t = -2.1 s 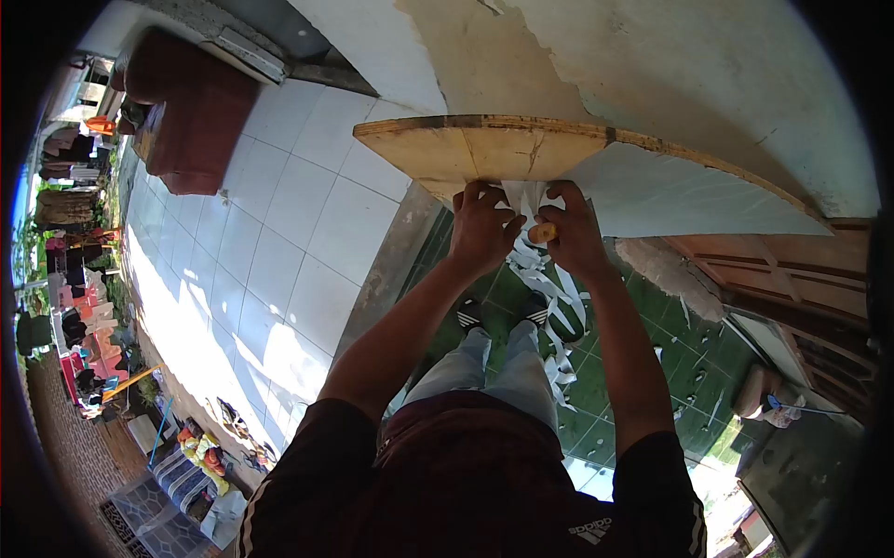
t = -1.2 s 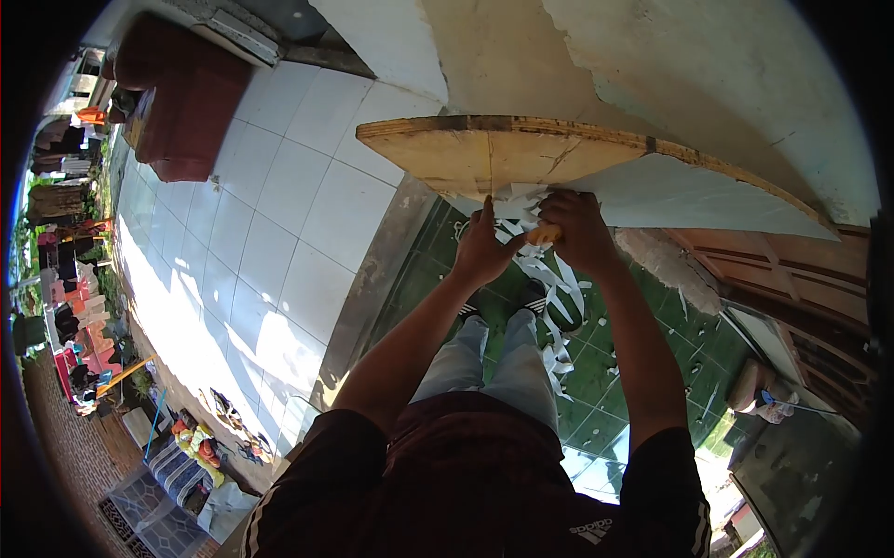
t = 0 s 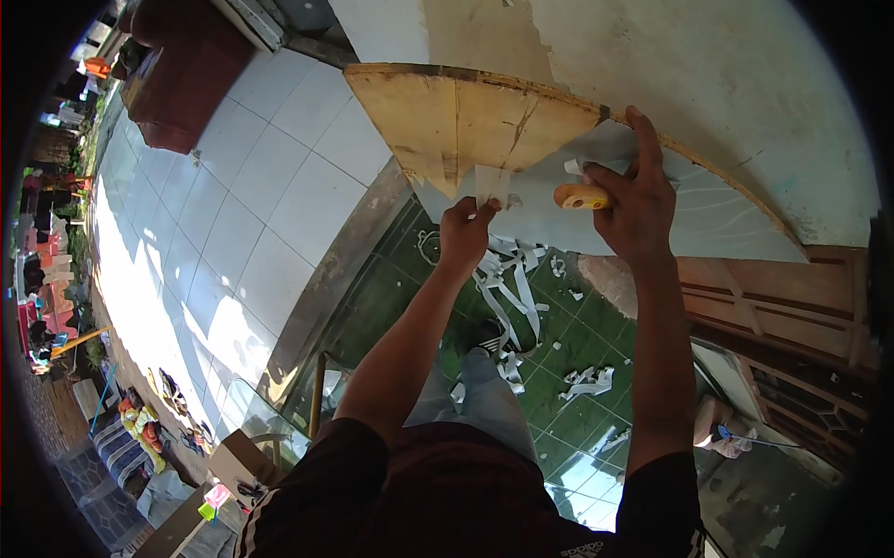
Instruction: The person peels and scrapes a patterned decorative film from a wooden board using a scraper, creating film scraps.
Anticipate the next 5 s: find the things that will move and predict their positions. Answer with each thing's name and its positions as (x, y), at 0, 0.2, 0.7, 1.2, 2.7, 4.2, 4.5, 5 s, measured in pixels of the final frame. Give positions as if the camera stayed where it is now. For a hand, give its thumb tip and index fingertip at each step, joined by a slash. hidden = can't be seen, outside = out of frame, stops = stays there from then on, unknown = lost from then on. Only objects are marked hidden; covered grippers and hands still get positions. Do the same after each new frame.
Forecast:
scraper with wooden handle: (585, 197) (581, 193) (580, 194) (580, 191) (592, 175) (605, 151) stops
narrow white film strip: (490, 186) (489, 190) (488, 198) (484, 201) (467, 215) (449, 235) stops
left hand: (495, 201)/(492, 211) (493, 209)/(488, 216) (492, 225)/(489, 232) (483, 232)/(480, 237) (466, 263)/(463, 267) (449, 299)/(445, 308) (448, 303)/(444, 312) (449, 312)/(447, 319)
right hand: (602, 191)/(591, 169) (606, 189)/(587, 162) (607, 189)/(587, 165) (599, 181)/(584, 162) (605, 174)/(582, 151) (582, 138)/(594, 121) (576, 140)/(596, 125) (573, 144)/(598, 123)

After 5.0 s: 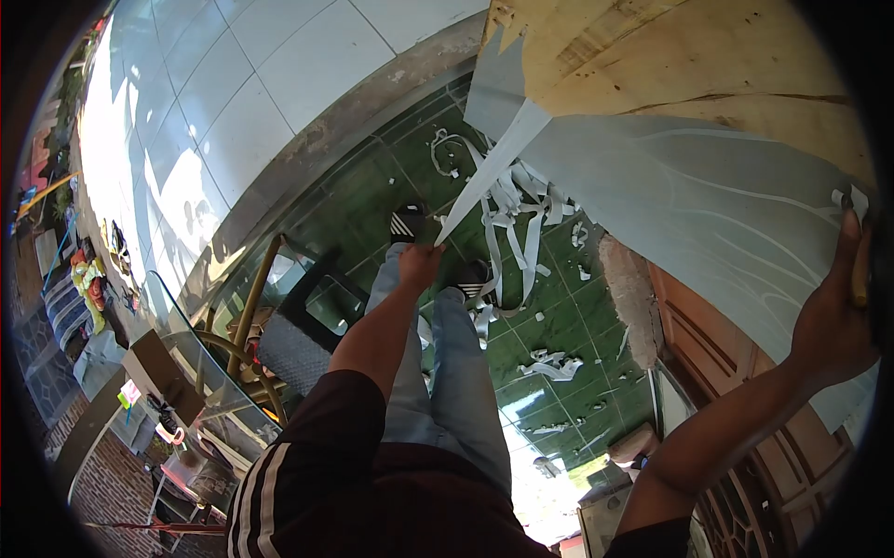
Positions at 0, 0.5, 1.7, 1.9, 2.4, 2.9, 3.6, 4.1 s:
scraper with wooden handle: (860, 262) (858, 302) (564, 241) (590, 246) (597, 227) (561, 122) (572, 112) (553, 114)
narrow white film strip: (493, 165) (504, 125) stops
left hand: (443, 249)/(436, 255) (419, 292)/(408, 268) (479, 63)/(486, 46) (482, 63)/(485, 43) (485, 67)/(478, 40) (501, 59)/(481, 25) (504, 59)/(487, 26) (486, 67)/(484, 28)

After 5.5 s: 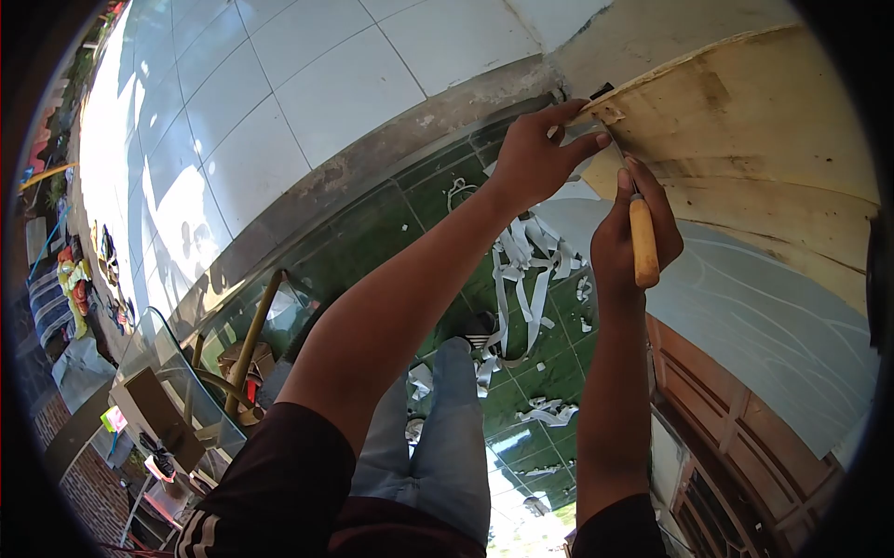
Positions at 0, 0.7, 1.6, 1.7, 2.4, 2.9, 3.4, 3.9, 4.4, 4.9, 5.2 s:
scraper with wooden handle: (637, 206) (663, 176) (652, 196) (691, 246) hidden hidden hidden (674, 362) (632, 257) (644, 249) (636, 237)
wide white film strip: hidden hidden hidden (588, 154) (588, 154) (588, 153) (553, 161) (566, 170) stops
left hand: (607, 143)/(584, 108) (611, 136)/(586, 104) (579, 145)/(576, 107) (572, 143)/(574, 116) (588, 127)/(581, 127) (579, 131)/(571, 140) (524, 189)/(516, 191) (551, 189)/(550, 132) (586, 191)/(557, 133) (595, 189)/(561, 132) (585, 176)/(567, 128)
right hand: (621, 174)/(631, 161) (641, 153)/(645, 145) (621, 170)/(629, 164) (661, 207)/(669, 198) unknown

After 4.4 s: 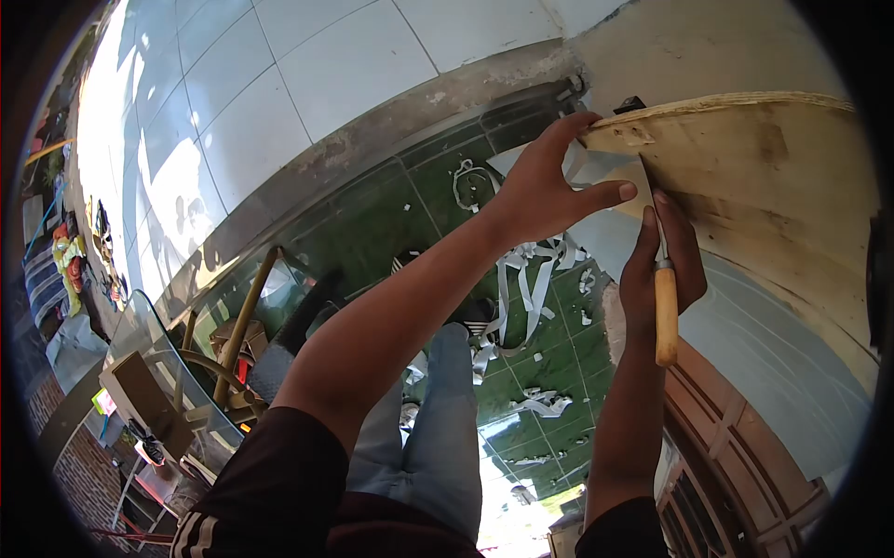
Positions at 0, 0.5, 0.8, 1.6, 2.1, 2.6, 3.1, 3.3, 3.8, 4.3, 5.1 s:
scraper with wooden handle: (664, 268) (677, 261) (670, 247) (670, 244) (694, 308) (729, 309) (728, 306) (728, 306) (734, 303) stops
wide white film strip: (594, 163) (594, 163) (594, 163) (594, 163) (599, 172) (585, 163) (583, 163) (587, 165) (588, 153) (573, 156) (550, 169)
left hand: (619, 190)/(589, 122) (628, 188)/(594, 122) (619, 172)/(601, 117) (609, 145)/(577, 108) (626, 154)/(605, 151) (578, 188)/(569, 184) (527, 162)/(527, 155) (595, 133)/(585, 145) (597, 151)/(594, 178) (579, 173)/(574, 198) (537, 203)/(526, 218)
right hand: (654, 213)/(658, 196) (655, 205)/(660, 190) (653, 214)/(663, 183) (650, 223)/(668, 191) (679, 268)/(688, 253) (708, 272)/(714, 260) (706, 271)/(711, 259) (707, 270)/(711, 259) (709, 263)/(713, 253) (710, 259)/(715, 247) (711, 255)/(716, 245)

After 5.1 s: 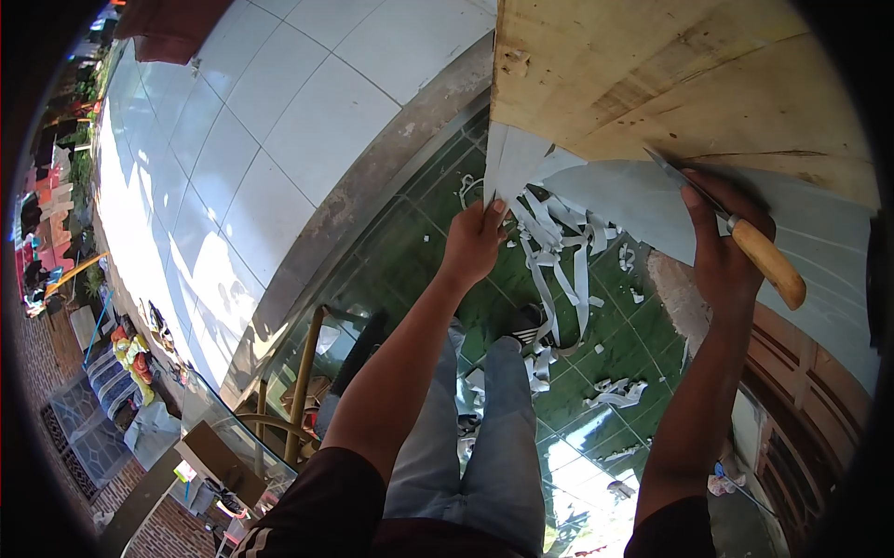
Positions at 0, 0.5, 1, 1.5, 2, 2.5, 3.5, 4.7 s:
scraper with wooden handle: (738, 230) (738, 227) (738, 222) (736, 222) (740, 218) (741, 221) (732, 188) hidden
wide white film strip: (511, 162) (507, 164) (528, 145) (533, 142) (536, 141) (527, 151) (520, 168) (507, 183)
left hand: (502, 202)/(502, 220) (488, 234)/(483, 229) (573, 168)/(513, 120) (579, 156)/(566, 148) (554, 139)/(560, 172) (526, 157)/(536, 165) (512, 198)/(520, 214) (490, 242)/(492, 243)
right hand: (686, 190)/(690, 175) (688, 186)/(692, 171) (690, 183)/(691, 167) (689, 180)/(693, 166) (690, 175)/(693, 162) (688, 176)/(691, 162) (711, 167)/(714, 149) (706, 150)/(720, 162)

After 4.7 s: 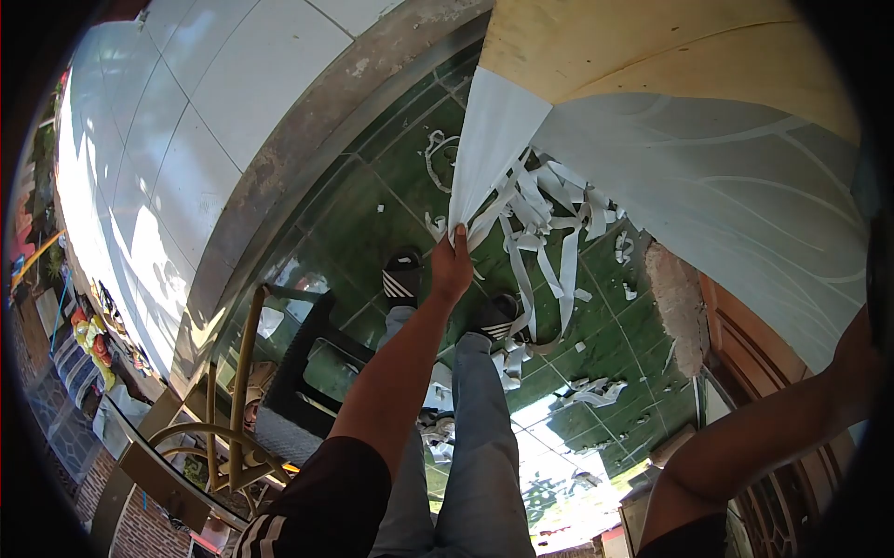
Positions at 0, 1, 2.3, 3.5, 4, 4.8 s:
wide white film strip: (490, 144) (477, 164) hidden (549, 188) (556, 181) hidden
left hand: (460, 225)/(463, 224) (440, 257)/(442, 263) unknown

